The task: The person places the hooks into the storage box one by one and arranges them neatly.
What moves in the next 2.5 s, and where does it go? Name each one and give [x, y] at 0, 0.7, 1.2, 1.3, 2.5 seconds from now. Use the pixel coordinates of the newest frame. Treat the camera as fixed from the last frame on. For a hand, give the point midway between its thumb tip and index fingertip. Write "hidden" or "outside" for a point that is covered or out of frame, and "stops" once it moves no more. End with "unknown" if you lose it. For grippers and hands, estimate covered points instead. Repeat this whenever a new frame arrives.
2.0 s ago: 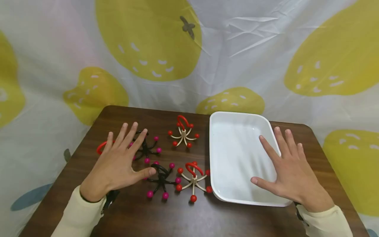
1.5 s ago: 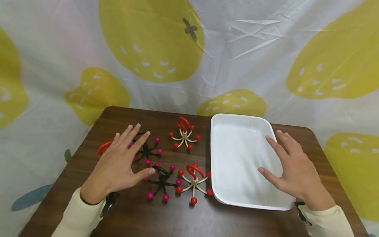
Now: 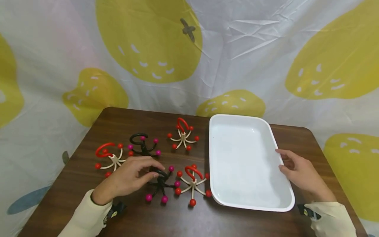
black hook with pink balls: [161, 183] [161, 183] [156, 183] [156, 182] [167, 146]
left hand: [165, 169] [165, 169] [163, 168] [163, 167] [172, 128]

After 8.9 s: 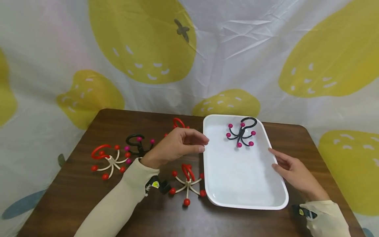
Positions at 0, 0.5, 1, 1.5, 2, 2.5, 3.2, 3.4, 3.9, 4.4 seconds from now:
red and cream hook: [188, 182] [188, 182] [188, 182] [188, 183] [188, 182] [186, 176] [195, 158] [199, 152] [207, 143] [218, 134]
left hand: [207, 145] [199, 157] [193, 166] [192, 168] [191, 167] [191, 158] [198, 139] [201, 134] [210, 124] [220, 117]

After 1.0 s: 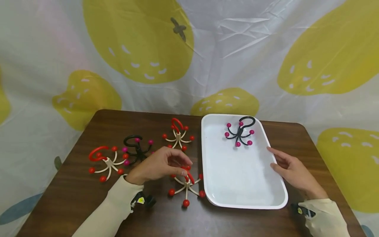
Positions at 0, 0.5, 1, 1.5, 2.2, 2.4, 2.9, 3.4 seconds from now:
red and cream hook: [187, 184] [187, 184] [187, 183] [184, 177] [193, 159] [197, 153] [206, 143] [216, 134]
left hand: [191, 167] [190, 169] [190, 168] [190, 159] [196, 140] [199, 134] [208, 124] [218, 117]

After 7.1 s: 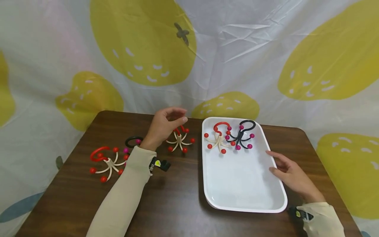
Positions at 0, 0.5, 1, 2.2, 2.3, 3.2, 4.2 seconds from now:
red and cream hook: [179, 138] [179, 138] [179, 138] [179, 138] [178, 139] [184, 142] [210, 147]
left hand: [189, 116] [183, 120] [184, 123] [183, 123] [183, 123] [188, 123] [214, 126]

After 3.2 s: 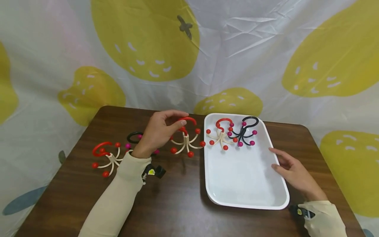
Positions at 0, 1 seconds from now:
red and cream hook: [187, 138] [212, 144]
left hand: [190, 119] [216, 123]

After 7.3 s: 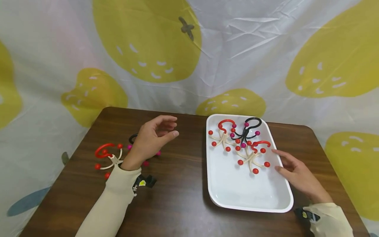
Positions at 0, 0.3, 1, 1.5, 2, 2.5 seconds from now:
left hand: [181, 126] [166, 126] [151, 129] [146, 134] [146, 133] [147, 130]

